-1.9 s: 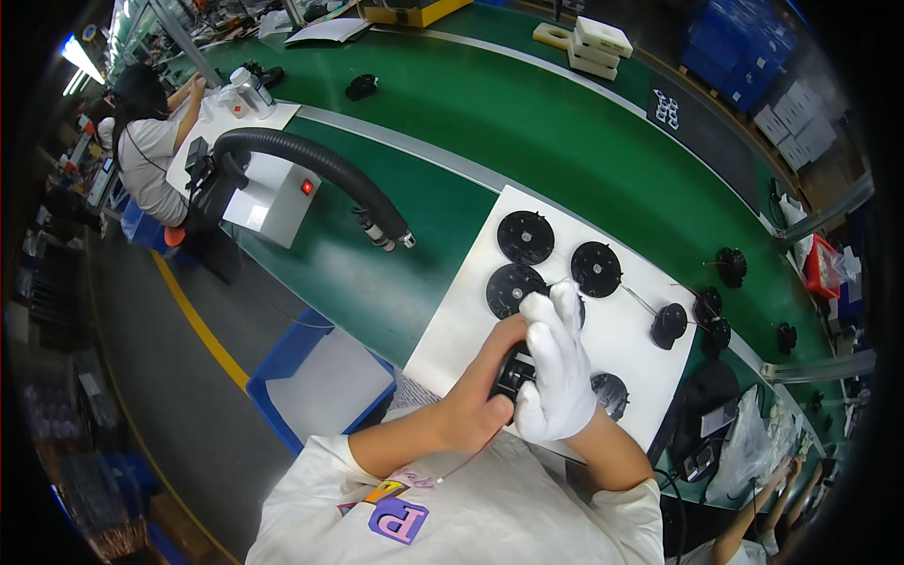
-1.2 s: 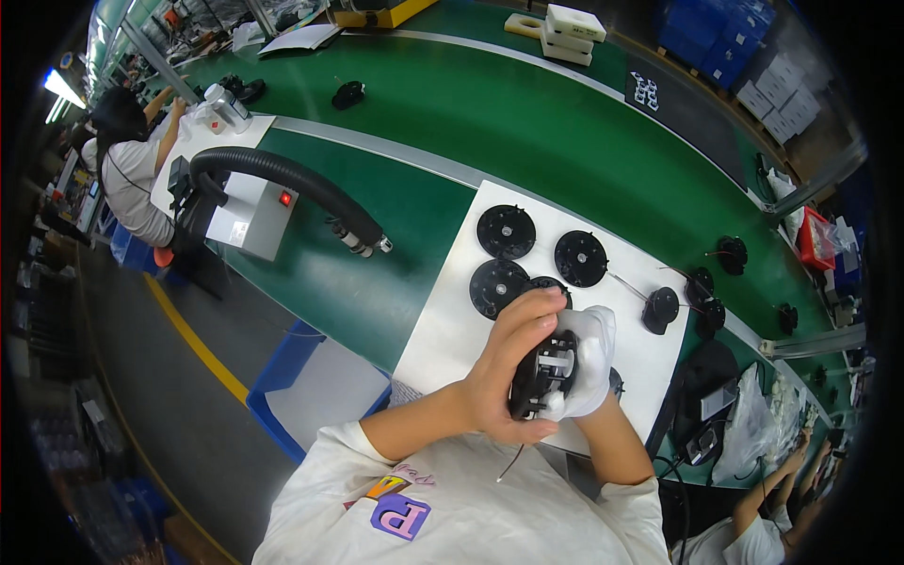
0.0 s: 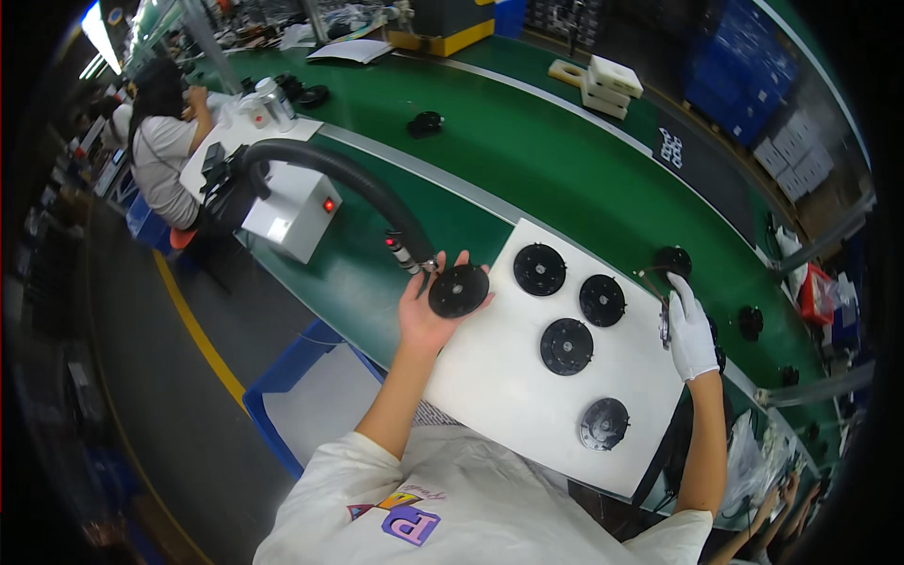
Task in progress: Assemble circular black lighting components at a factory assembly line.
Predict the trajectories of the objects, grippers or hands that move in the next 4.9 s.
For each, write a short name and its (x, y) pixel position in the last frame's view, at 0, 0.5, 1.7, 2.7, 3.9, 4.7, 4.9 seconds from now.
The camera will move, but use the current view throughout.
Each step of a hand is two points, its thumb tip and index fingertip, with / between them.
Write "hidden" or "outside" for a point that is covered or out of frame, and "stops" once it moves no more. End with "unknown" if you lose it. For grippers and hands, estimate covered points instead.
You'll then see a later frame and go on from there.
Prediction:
black disc cover: (459, 291) (378, 348) (505, 352) (522, 397) hidden hidden hidden
black wired light module: (667, 325) (444, 286) (566, 379) (541, 393) (703, 265) stops
black disc cover: (538, 268) (538, 268) (538, 268) (538, 268) (474, 292) (406, 328) (361, 355)
black wired light module: (706, 332) (706, 332) (706, 332) (706, 332) (694, 341) (506, 279) (439, 283)
left hand: (422, 270)/(443, 255) (344, 335)/(364, 314) (453, 327)/(518, 296) (526, 431)/(537, 338) (470, 277)/(488, 263) (379, 309)/(410, 290) (332, 337)/(361, 314)
right hand: (670, 304)/(665, 286) (463, 259)/(438, 280) (576, 371)/(573, 341) (527, 403)/(527, 347) (703, 334)/(694, 310) (513, 244)/(483, 250) (448, 260)/(422, 259)

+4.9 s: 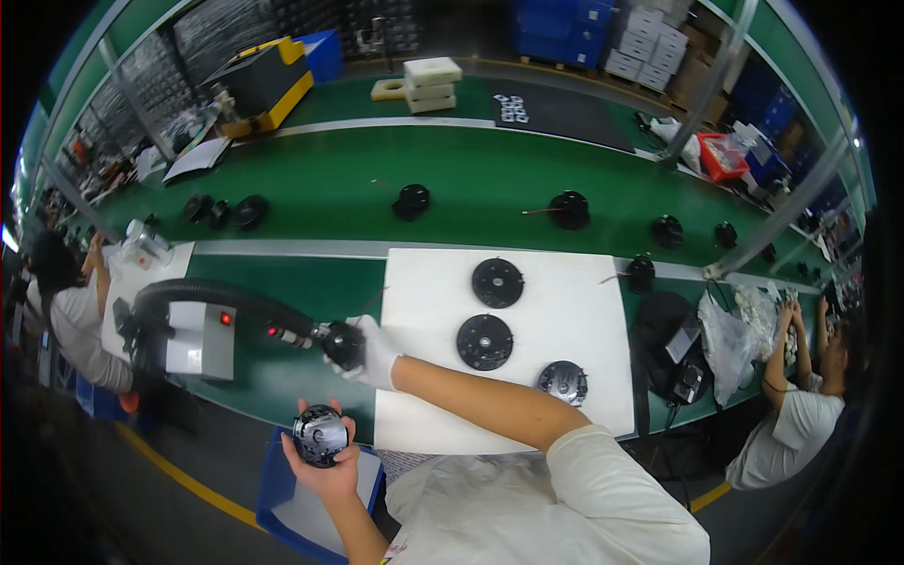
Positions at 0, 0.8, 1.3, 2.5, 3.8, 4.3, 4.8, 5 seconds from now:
black disc cover: (319, 435) (368, 358) (395, 398) (407, 400) (445, 373) (479, 398) hidden hidden
black wired light module: (343, 345) (428, 380) (396, 406) (407, 402) (444, 365) (502, 393) (615, 219) (622, 215)
left hand: (286, 431)/(299, 400) (334, 347)/(358, 318) (384, 408)/(404, 341) (401, 394)/(435, 334) (447, 374)/(444, 326) (544, 437)/(491, 338) (487, 287)/(456, 259) (492, 288)/(467, 262)
right hand: (349, 317)/(328, 327) (449, 320)/(417, 339) (437, 401)/(428, 375) (457, 406)/(447, 375) (454, 370)/(438, 325) (500, 421)/(509, 364) (621, 218)/(627, 204) (620, 205)/(632, 198)

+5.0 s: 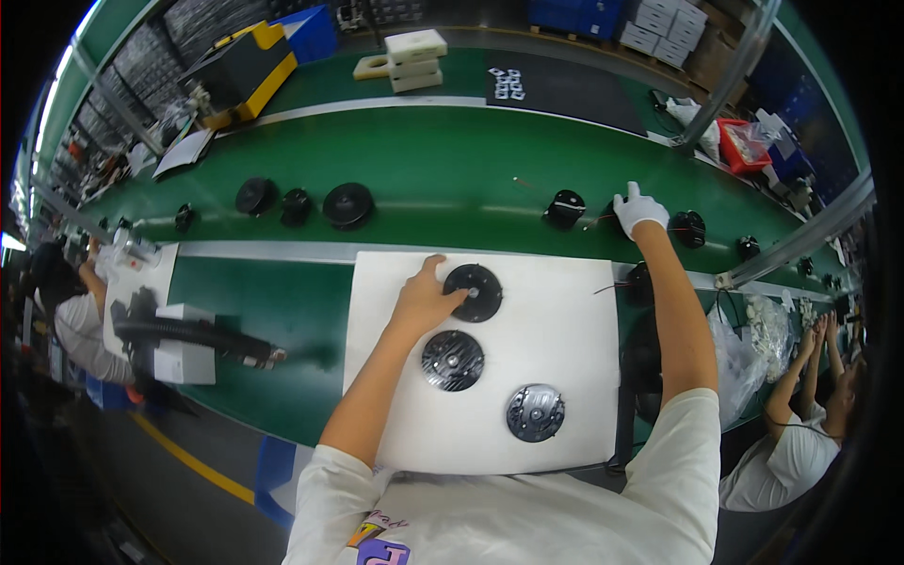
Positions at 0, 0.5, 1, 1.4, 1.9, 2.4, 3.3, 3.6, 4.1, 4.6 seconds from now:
black wired light module: (617, 216) (648, 235) stops
black disc cover: (473, 292) (382, 336) (307, 347) (285, 428) (294, 359) (336, 405) (357, 444) (372, 433) (413, 403) hidden
black wired light module: (565, 209) (558, 205) (400, 321) (319, 354) (337, 376) (364, 459) (308, 481) (299, 484) (368, 446) (597, 194)
black disc cover: (347, 203) (347, 203) (347, 203) (347, 203) (347, 203) (347, 203) (347, 203) (347, 203) (347, 203) (524, 209)
left hand: (465, 294)/(440, 262) (333, 325)/(376, 299) (279, 341)/(289, 312) (258, 425)/(266, 393) (267, 351)/(282, 320) (289, 383)/(337, 343) (339, 466)/(373, 371) (369, 457)/(378, 373) (407, 409)/(432, 344) (542, 218)/(520, 173)
right hand: (620, 196)/(635, 187) (554, 191)/(568, 190) (417, 276)/(384, 272) (330, 316)/(305, 322) (349, 327)/(318, 329) (450, 360)/(417, 370) (393, 446)/(391, 415) (393, 437)/(385, 405) (429, 405)/(416, 344) (608, 204)/(598, 180)

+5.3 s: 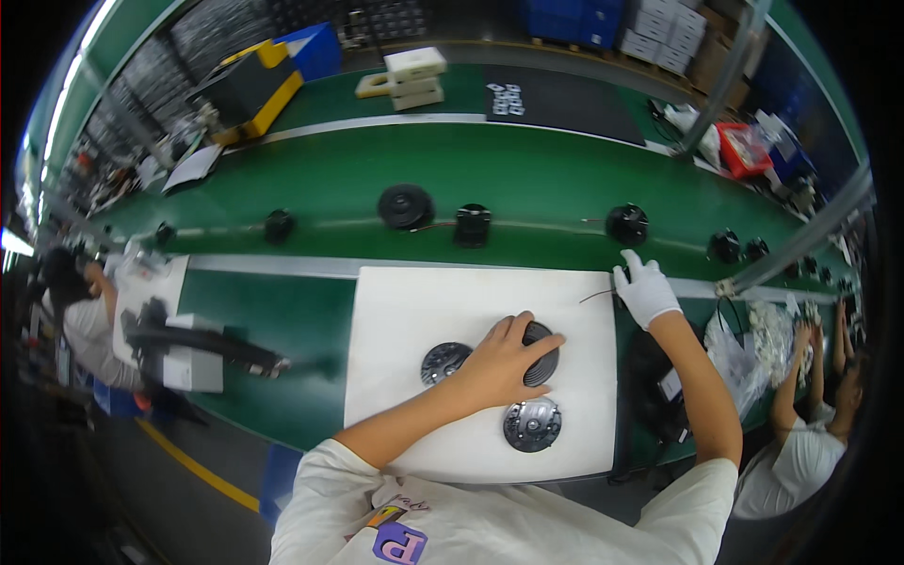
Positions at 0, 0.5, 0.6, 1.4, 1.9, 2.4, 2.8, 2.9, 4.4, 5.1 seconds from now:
black disc cover: (537, 352) (304, 369) (299, 379) (307, 371) (352, 415) (349, 451) (352, 452) (354, 450) hidden hidden
black disc cover: (540, 362) (519, 354) stops
black wired light module: (621, 287) (389, 336) (353, 344) (358, 397) (428, 446) (399, 443) (402, 440) (405, 438) (664, 239) (699, 254)
black disc cover: (405, 206) (405, 206) (405, 206) (405, 206) (405, 206) (405, 206) (405, 206) (405, 206) (405, 206) (547, 251)
black wired light module: (472, 225) (472, 225) (472, 225) (472, 225) (472, 225) (472, 225) (472, 225) (472, 225) (472, 225) (625, 230)
left hand: (541, 384)/(563, 337) (282, 363)/(293, 338) (277, 375)/(288, 348) (282, 362)/(294, 334) (306, 393)/(354, 350) (349, 451)/(393, 367) (360, 457)/(394, 374) (363, 453)/(399, 372) (554, 254)/(542, 209) (535, 281)/(558, 244)
right hand: (624, 287)/(619, 262) (413, 271)/(387, 288) (372, 286)/(348, 303) (380, 338)/(352, 344) (468, 405)/(448, 390) (410, 443)/(408, 413) (415, 446)/(407, 415) (418, 446)/(412, 416) (672, 234)/(676, 215) (613, 227)/(627, 226)

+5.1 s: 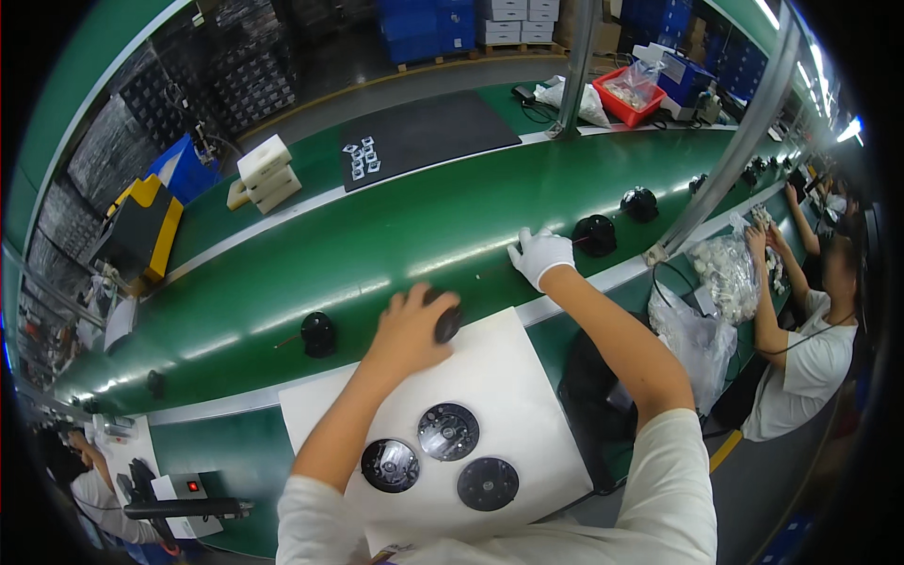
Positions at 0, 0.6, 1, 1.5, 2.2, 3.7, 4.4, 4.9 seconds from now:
black disc cover: (442, 315) (336, 456) (289, 472) (312, 536) (291, 481) (342, 550) (360, 555) (365, 557)
black wired light module: (525, 251) (385, 327) (335, 475) (297, 484) (322, 539) outside outside outside
left hand: (442, 347)/(452, 303) (346, 478)/(322, 447) (255, 489)/(250, 467) (287, 562)/(276, 526) (256, 498)/(253, 472) outside/(311, 514) outside/(342, 512) outside/(328, 529)
right hand: (514, 250)/(531, 240) (376, 309)/(363, 297) (341, 417)/(310, 427) (287, 455)/(270, 466) (323, 474)/(298, 480) (359, 559)/(339, 539) (370, 556)/(315, 523) (382, 562)/(355, 532)

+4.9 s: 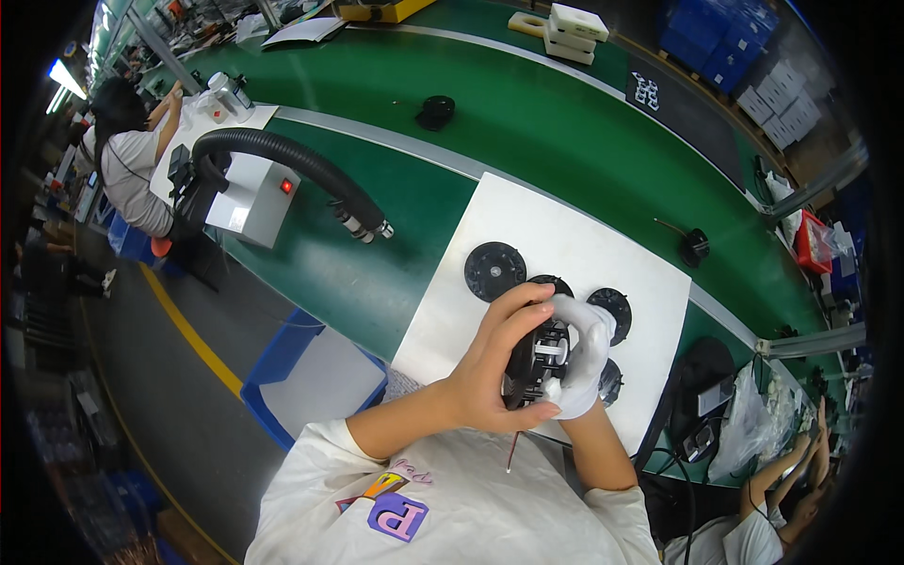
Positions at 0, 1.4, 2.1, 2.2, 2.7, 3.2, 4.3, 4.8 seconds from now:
black disc cover: (494, 271) (421, 263) (351, 322) (340, 327) (369, 271) (432, 283) (471, 348) (480, 352)
black wired light module: (547, 362) (696, 230) stops
black wired light module: (692, 246) hidden (412, 250) (417, 256) (460, 255) (551, 328) (487, 356) (494, 358)
left hand: (553, 410)/(546, 303) (383, 246)/(424, 228) (320, 316)/(341, 283) (310, 322)/(330, 289) (341, 258)/(367, 232) (388, 261)/(419, 230) (448, 386)/(490, 279) (464, 398)/(499, 290)
right hand: (526, 382)/(583, 322) (737, 249)/(738, 244) (432, 220)/(398, 224) (437, 223)/(402, 224) (487, 223)/(464, 208) (572, 276)/(539, 271) (493, 376)/(502, 333) (503, 377)/(511, 332)

